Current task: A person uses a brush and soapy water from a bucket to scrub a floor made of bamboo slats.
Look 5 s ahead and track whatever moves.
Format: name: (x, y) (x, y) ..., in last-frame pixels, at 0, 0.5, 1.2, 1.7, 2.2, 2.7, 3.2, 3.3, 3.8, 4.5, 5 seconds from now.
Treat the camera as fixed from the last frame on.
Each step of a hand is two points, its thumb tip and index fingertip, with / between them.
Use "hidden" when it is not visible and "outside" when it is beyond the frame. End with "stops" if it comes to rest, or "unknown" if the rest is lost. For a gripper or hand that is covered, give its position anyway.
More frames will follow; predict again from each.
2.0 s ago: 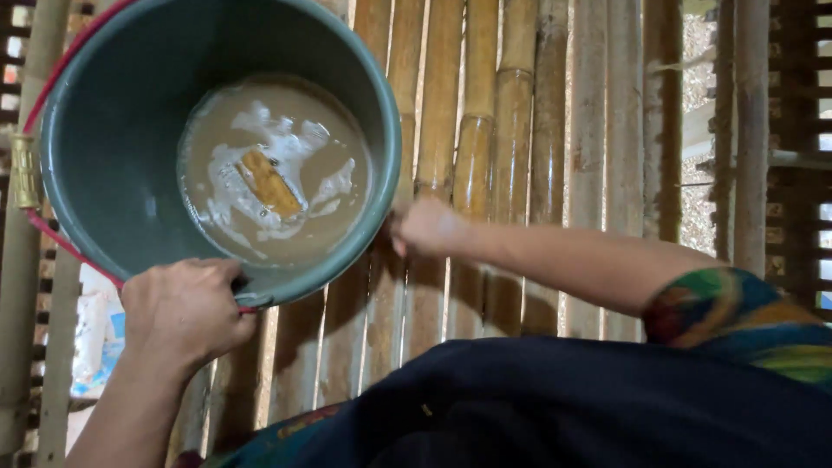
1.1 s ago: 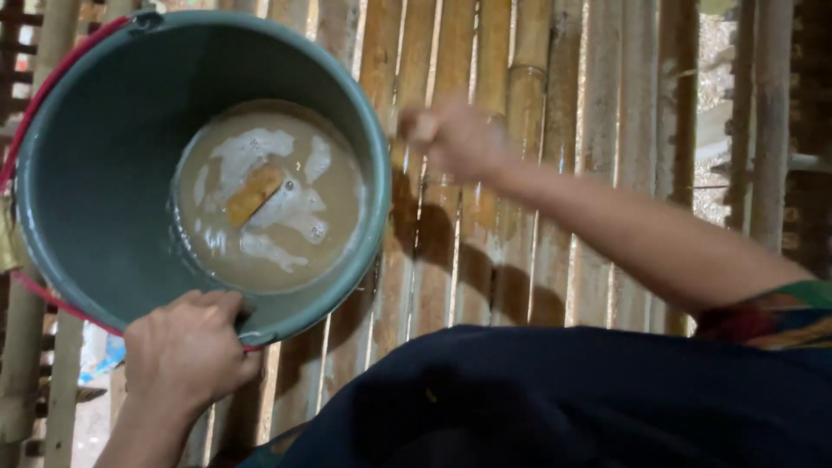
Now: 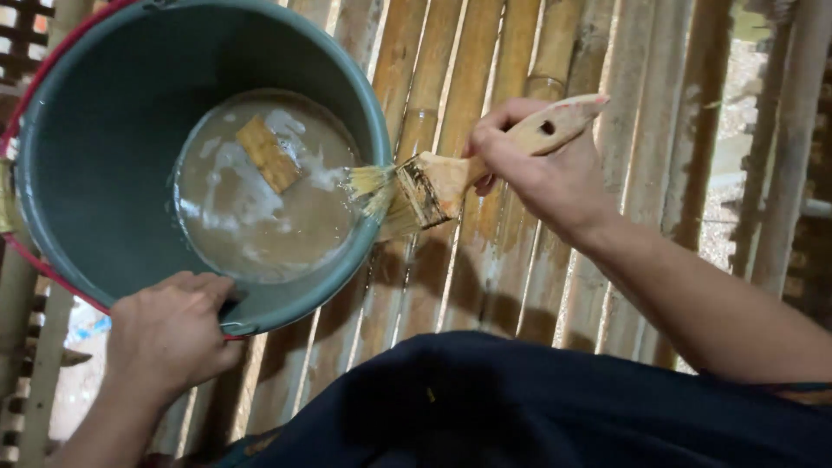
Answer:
green bucket with red handle: (203, 162) (197, 167) (200, 178) (204, 182) (179, 170) (200, 157) (196, 159) (193, 158) (183, 151) (174, 162) (166, 159)
wooden-handled paintbrush: (465, 169) (419, 215) (398, 236) (407, 215) (416, 195) (424, 174) (449, 275) (456, 202) (460, 320) (459, 321) (274, 166)
left hand: (231, 339)/(225, 309) (226, 342)/(221, 304) (219, 349)/(224, 307) (234, 336)/(216, 311) (219, 324)/(207, 306) (209, 330)/(197, 303) (215, 326)/(199, 301) (213, 329)/(201, 298) (210, 325)/(202, 299) (213, 327)/(189, 308) (213, 320)/(189, 300)
right hand: (468, 139)/(464, 156) (433, 236)/(429, 234) (405, 260)/(415, 273) (414, 229)/(411, 221) (367, 287)/(385, 284) (430, 184)/(422, 185) (444, 291)/(443, 302) (456, 215)/(445, 220) (466, 338)/(460, 338) (460, 331)/(453, 344) (279, 157)/(281, 154)

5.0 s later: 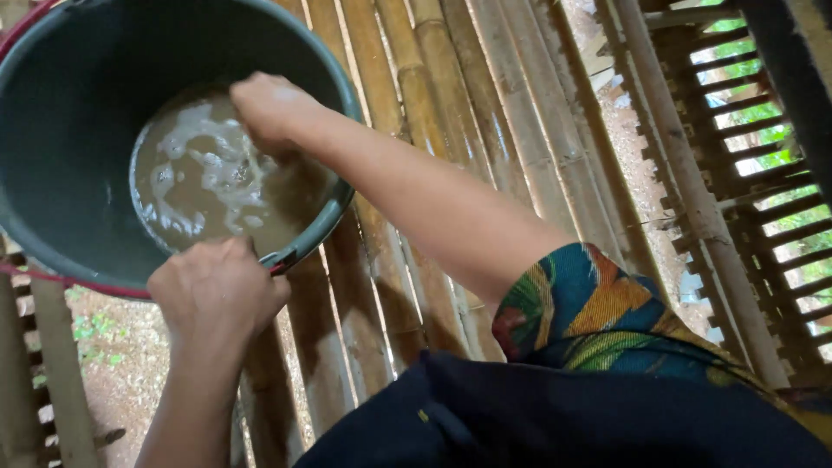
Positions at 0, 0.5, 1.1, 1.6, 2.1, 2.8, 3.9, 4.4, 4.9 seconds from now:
green bucket with red handle: (174, 140) (173, 150) (181, 141) (185, 143) (181, 148) (185, 145) (200, 146) (162, 155) (180, 154)
wooden-handled paintbrush: (257, 146) (494, 158) (447, 186) (421, 126) (392, 123) (403, 181) (454, 129) (484, 217) (504, 181)
left hand: (274, 283)/(241, 280) (273, 292)/(238, 300) (272, 288)/(236, 279) (262, 293)/(237, 281) (264, 296)/(235, 285) (261, 298)/(237, 284) (255, 293)/(239, 284) (261, 292)/(233, 307) (272, 281)/(236, 292)
right hand: (260, 133)/(260, 132) (489, 162)/(486, 151) (464, 197)/(464, 207) (433, 127)/(426, 142) (399, 138)/(398, 142) (416, 209)/(415, 213) (468, 142)/(470, 146) (490, 217)/(487, 216) (507, 182)/(500, 184)

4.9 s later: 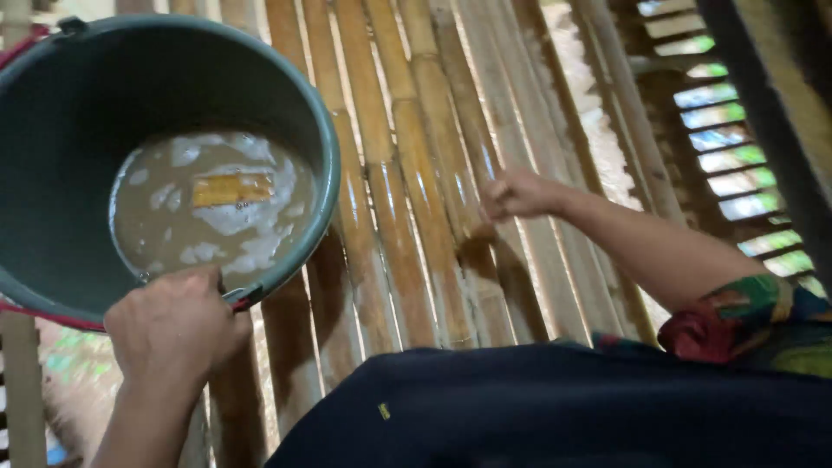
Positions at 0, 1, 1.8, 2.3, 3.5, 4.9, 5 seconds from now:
green bucket with red handle: (156, 172) (157, 181) (159, 176) (166, 185) (179, 234) (153, 245) (148, 251)
wooden-handled paintbrush: (489, 208) (384, 83) (331, 104) (338, 180) (451, 152) (242, 225) (246, 219)
left hand: (242, 302)/(205, 311) (209, 329)/(196, 322) (218, 311)/(204, 312) (219, 305)/(205, 308) (243, 371)/(215, 365) (250, 381)/(237, 369) (249, 384)/(237, 370)
right hand: (492, 209)/(485, 210) (392, 97)/(387, 97) (338, 108)/(334, 121) (362, 210)/(350, 211) (452, 162)/(454, 162) (229, 229)/(235, 217) (219, 213)/(217, 206)

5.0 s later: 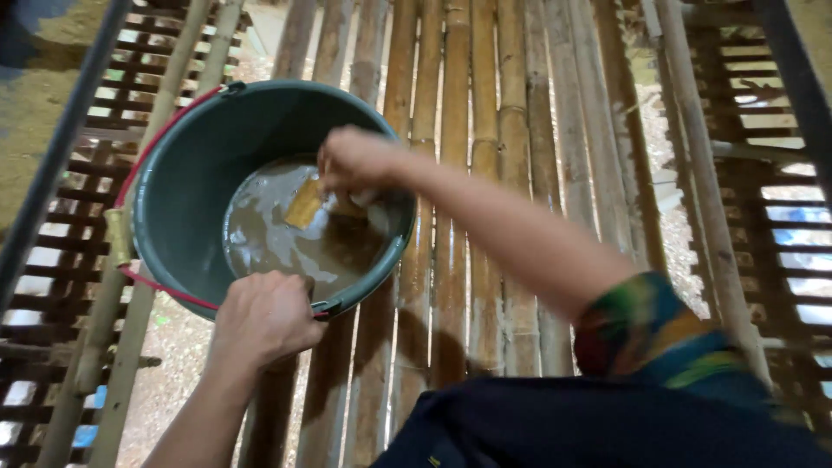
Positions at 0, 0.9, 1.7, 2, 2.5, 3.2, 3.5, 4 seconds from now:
wooden-handled paintbrush: (341, 198) (522, 268) (448, 281) (456, 121) (403, 180) (447, 133) (460, 251) (526, 173)
left hand: (308, 325)/(300, 314) (314, 316)/(290, 309) (291, 346)/(275, 323) (298, 337)/(283, 319) (300, 340)/(288, 322) (303, 334)/(283, 323) (295, 341)/(279, 322) (290, 332)/(278, 326)
right hand: (324, 187)/(323, 182) (526, 271)/(521, 276) (461, 288)/(455, 287) (448, 136)/(447, 135) (416, 189)/(399, 189) (450, 144)/(443, 147) (473, 263)/(473, 268) (539, 168)/(536, 180)

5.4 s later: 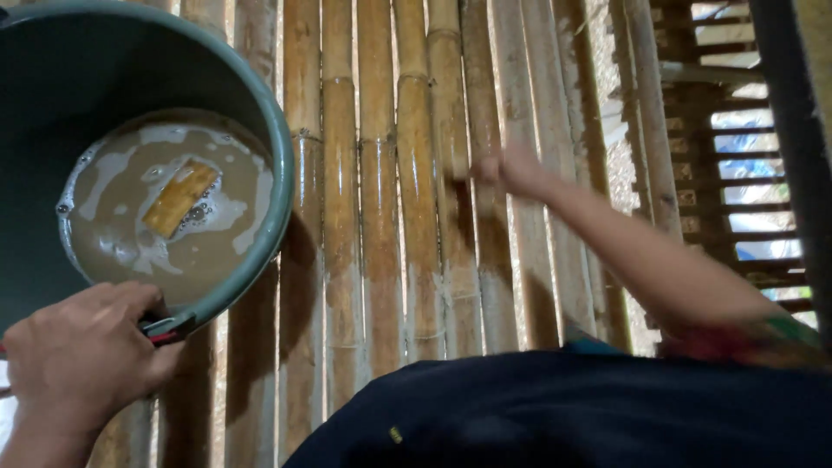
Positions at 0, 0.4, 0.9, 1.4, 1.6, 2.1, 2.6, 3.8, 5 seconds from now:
green bucket with red handle: (127, 179) (130, 183) (114, 196) (104, 176) (85, 183) (79, 164) (55, 166) (63, 188) (63, 198)
wooden-handled paintbrush: (473, 170) (461, 118) (370, 261) (342, 143) (333, 281) (317, 225) (342, 208) (375, 183) (413, 234)
left hand: (194, 337)/(145, 326) (174, 338)/(144, 329) (163, 358)/(142, 350) (181, 334)/(145, 335) (180, 332)/(149, 338) (145, 321)/(121, 320) (154, 324)/(128, 310) (161, 355)/(136, 344) (163, 363)/(135, 344)
right hand: (484, 173)/(477, 179) (469, 124)/(466, 137) (376, 269)/(382, 260) (344, 173)/(348, 192) (355, 316)/(348, 310) (337, 251)/(326, 249) (354, 245)/(348, 240) (369, 207)/(370, 199) (426, 261)/(423, 261)

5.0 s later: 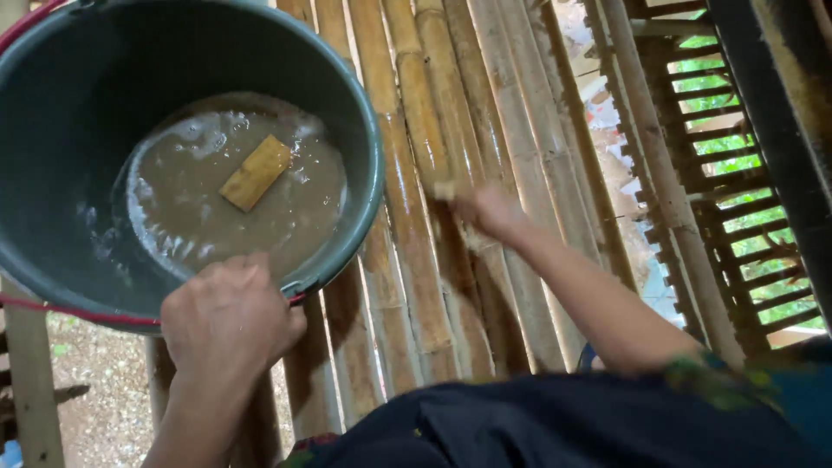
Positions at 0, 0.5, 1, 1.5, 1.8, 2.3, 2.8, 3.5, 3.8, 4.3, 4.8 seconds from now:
green bucket with red handle: (182, 159) (188, 166) (192, 154) (192, 156) (186, 163) (219, 171) (224, 163) (215, 164) (219, 164) (204, 164) (190, 171)
wooden-handled paintbrush: (449, 192) (426, 117) (415, 213) (386, 274) (401, 76) (498, 210) (482, 181) (495, 130) (517, 177) (450, 144) (472, 59)
left hand: (287, 310)/(255, 298) (289, 311)/(255, 296) (280, 308)/(254, 299) (271, 306)/(249, 299) (268, 319)/(238, 307) (264, 327)/(247, 314) (261, 324)/(243, 314) (256, 327)/(231, 322) (253, 310)/(236, 314) (253, 319)/(241, 311) (248, 321)/(237, 312)
right hand: (464, 215)/(461, 215) (428, 125)/(426, 125) (421, 237)/(426, 249) (395, 311)/(392, 298) (402, 95)/(396, 90) (507, 218)/(501, 219) (491, 188)/(493, 195) (503, 134)/(495, 131) (517, 193)/(510, 186) (460, 160)/(451, 159) (476, 84)/(462, 67)

